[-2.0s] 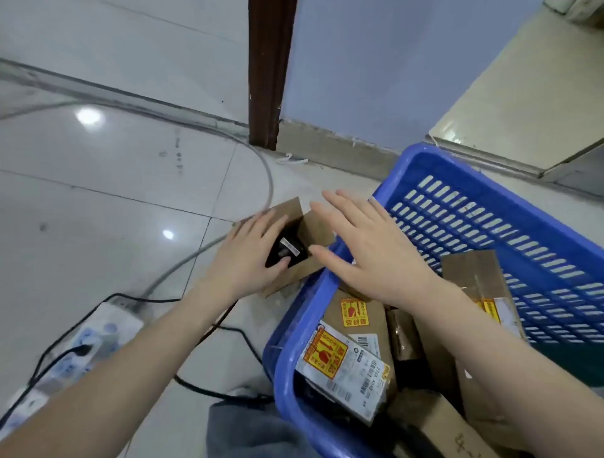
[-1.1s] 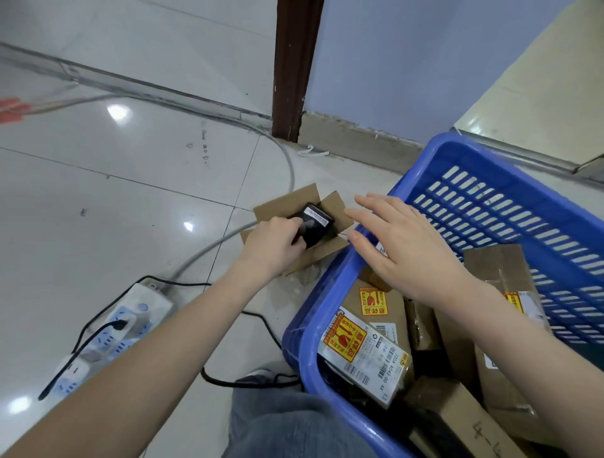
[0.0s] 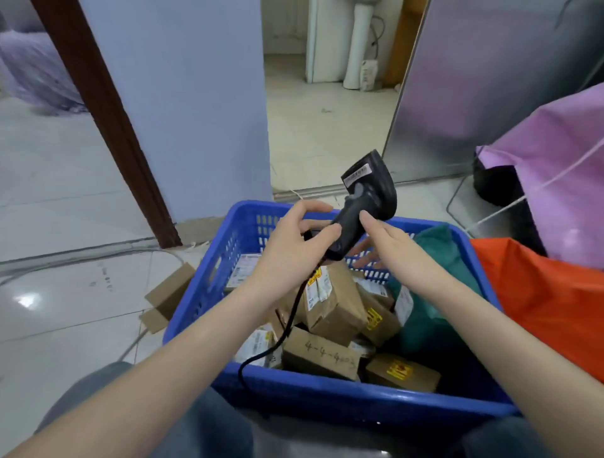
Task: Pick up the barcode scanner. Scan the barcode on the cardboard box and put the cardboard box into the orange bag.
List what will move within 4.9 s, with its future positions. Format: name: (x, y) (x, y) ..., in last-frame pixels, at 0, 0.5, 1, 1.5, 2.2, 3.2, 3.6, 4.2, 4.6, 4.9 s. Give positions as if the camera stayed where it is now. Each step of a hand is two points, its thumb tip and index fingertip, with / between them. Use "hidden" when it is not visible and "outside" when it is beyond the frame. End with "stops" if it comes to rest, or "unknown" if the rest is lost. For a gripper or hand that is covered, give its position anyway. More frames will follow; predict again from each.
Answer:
black barcode scanner: (361, 203) (428, 218) (405, 260) (402, 273) (399, 271) (391, 261) (375, 266) (361, 245) (343, 232) (343, 227)
long taped cardboard box: (332, 300) (332, 300) (332, 300) (329, 292) (364, 259) (365, 249) (368, 241) (384, 238) (380, 229) (381, 242)
left hand: (338, 221)/(336, 206) (399, 244)/(406, 233) (342, 265)/(324, 247) (344, 289)/(312, 288) (377, 306)/(347, 242) (362, 274)/(367, 234) (386, 265)/(386, 275) (371, 249)/(366, 245) (352, 232)/(356, 233) (362, 229)/(349, 218)
right hand: (359, 211)/(345, 228) (419, 226)/(408, 227) (393, 267)/(397, 256) (388, 281)/(394, 270) (384, 272)/(383, 261) (384, 257)/(373, 252) (372, 259)/(366, 256) (388, 268)/(389, 250) (394, 247)/(404, 232) (398, 246)/(412, 231)

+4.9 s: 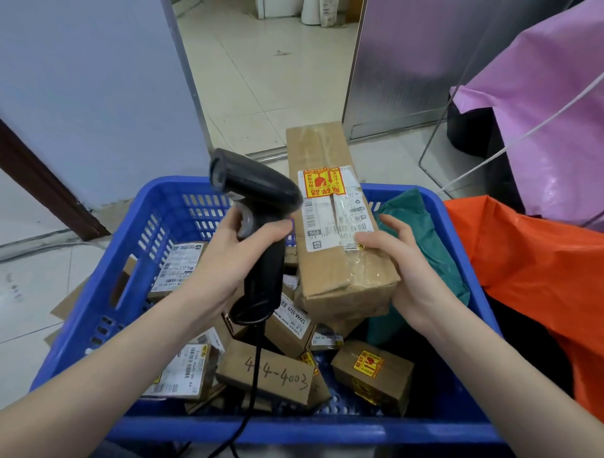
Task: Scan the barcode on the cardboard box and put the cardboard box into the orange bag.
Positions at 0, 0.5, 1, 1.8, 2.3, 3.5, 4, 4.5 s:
black barcode scanner: (264, 222) (242, 213) (244, 218) (270, 237) (283, 242) (278, 238) (283, 233) (454, 245)
long taped cardboard box: (338, 222) (332, 229) (353, 212) (347, 180) (371, 192) (427, 152) (450, 140) outside
left hand: (295, 221)/(278, 202) (264, 217)/(261, 199) (275, 225)/(269, 208) (302, 239)/(299, 225) (308, 263)/(298, 237) (308, 247)/(302, 233) (315, 239)/(305, 231) (478, 263)/(461, 264)
right hand: (352, 238)/(373, 209) (346, 246)/(374, 210) (369, 229)/(393, 201) (330, 245)/(398, 184) (345, 236)/(373, 224) (373, 211)/(419, 204) (426, 191)/(477, 172) (597, 252)/outside

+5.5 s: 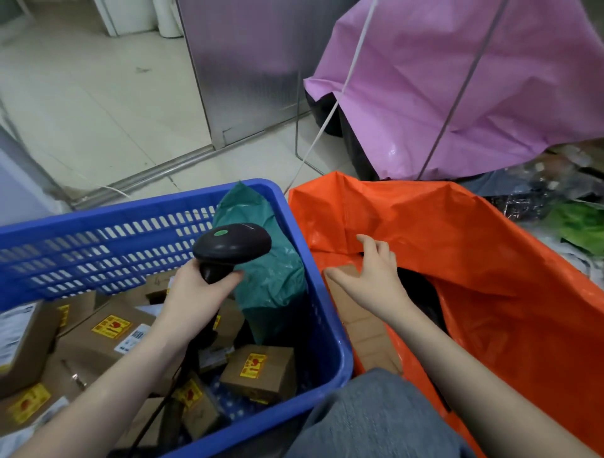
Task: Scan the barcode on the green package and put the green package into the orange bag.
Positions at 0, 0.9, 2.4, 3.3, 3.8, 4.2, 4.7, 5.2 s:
black barcode scanner: (223, 260) (168, 266) (26, 268) outside outside outside (1, 276) outside
green plastic package: (269, 269) (258, 256) (210, 216) (154, 248) (160, 246) (161, 244) (163, 243) (167, 241)
left hand: (244, 267)/(237, 265) (184, 268)/(180, 267) (58, 276)/(55, 271) (9, 296)/(11, 254) (5, 292)/(7, 251) (5, 293)/(3, 253) outside/(26, 251) outside
right hand: (326, 269)/(357, 235) (212, 269)/(261, 216) (186, 197)/(271, 149) (136, 219)/(187, 166) (149, 216)/(192, 164) (150, 218)/(194, 165) (149, 217)/(195, 164) (156, 215)/(199, 164)

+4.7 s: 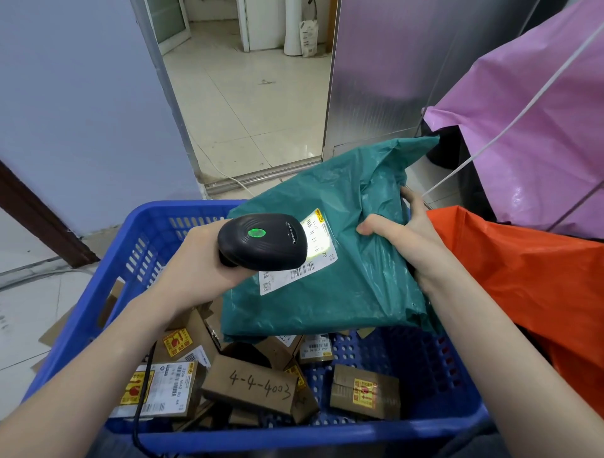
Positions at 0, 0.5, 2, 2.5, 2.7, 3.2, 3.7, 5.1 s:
black barcode scanner: (256, 247) (247, 244) (269, 242) (438, 251) (485, 261) (539, 276) (519, 303) (510, 324)
green plastic package: (338, 246) (341, 245) (395, 227) outside outside outside outside (525, 381)
left hand: (266, 259)/(262, 231) (257, 255)/(247, 233) (278, 257)/(277, 242) (453, 271)/(433, 264) (491, 279)/(481, 288) (564, 287)/(553, 293) (537, 313)/(524, 320) (534, 334)/(526, 338)
right hand: (356, 225)/(387, 186) (361, 225)/(391, 187) (417, 206)/(462, 158) outside outside outside (578, 357)/outside (556, 414)/(569, 435)

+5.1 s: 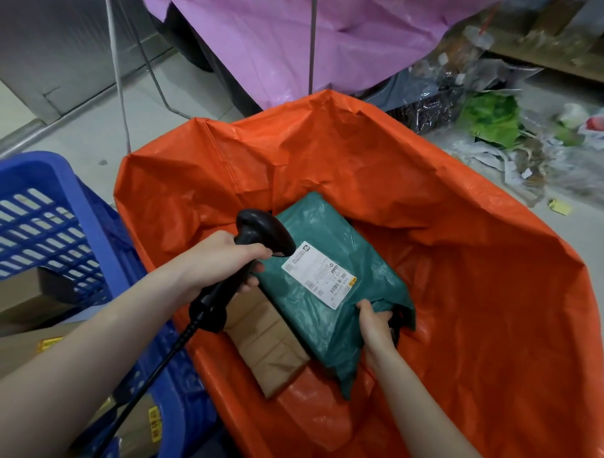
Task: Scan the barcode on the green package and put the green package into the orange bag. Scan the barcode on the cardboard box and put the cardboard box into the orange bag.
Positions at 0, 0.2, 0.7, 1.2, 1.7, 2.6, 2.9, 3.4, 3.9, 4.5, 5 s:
black barcode scanner: (247, 253) (247, 252) (159, 230) hidden hidden outside outside hidden hidden hidden hidden
green plastic package: (330, 279) (330, 281) (283, 270) stops
left hand: (274, 250)/(273, 258) (272, 248)/(269, 258) (196, 227)/(194, 250) unknown
right hand: (357, 299)/(378, 304) (351, 295)/(382, 301) (318, 226)/(362, 202) outside unknown

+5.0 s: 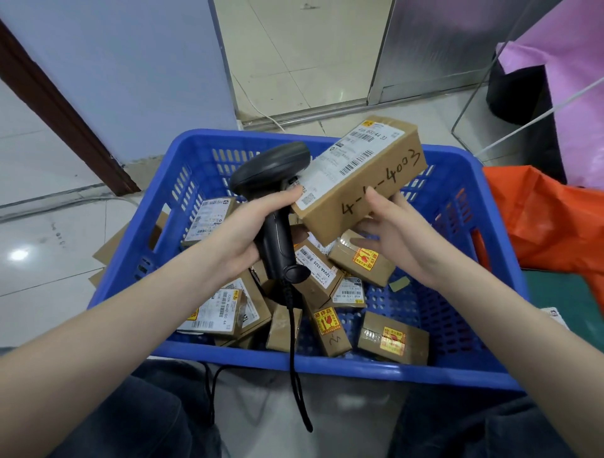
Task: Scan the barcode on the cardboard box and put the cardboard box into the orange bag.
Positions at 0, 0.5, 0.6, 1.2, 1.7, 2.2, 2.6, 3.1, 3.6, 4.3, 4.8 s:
black barcode scanner: (272, 200) (287, 212) (273, 196) (274, 185) (274, 188) (270, 189) (271, 187) (315, 167) (464, 155) (457, 258) (449, 243)
cardboard box marked 4-4-4003: (359, 179) (377, 181) (383, 190) (372, 197) (379, 191) (382, 190) (381, 190) (400, 162) outside (515, 316) (515, 330)
left hand: (306, 191)/(313, 195) (321, 214)/(322, 208) (310, 200)/(309, 194) (313, 199)/(291, 219) (309, 202)/(294, 222) (304, 202)/(291, 215) (306, 197)/(303, 206) (354, 175)/(343, 174) (499, 170)/(496, 160) (473, 274)/(466, 268) (467, 256)/(464, 245)
right hand: (358, 196)/(354, 179) (377, 195)/(361, 177) (368, 211)/(357, 182) (368, 250)/(347, 206) (370, 247)/(354, 198) (372, 249)/(355, 198) (376, 238)/(356, 191) (443, 141)/(387, 155) outside (523, 319)/(523, 318) (536, 298)/(544, 284)

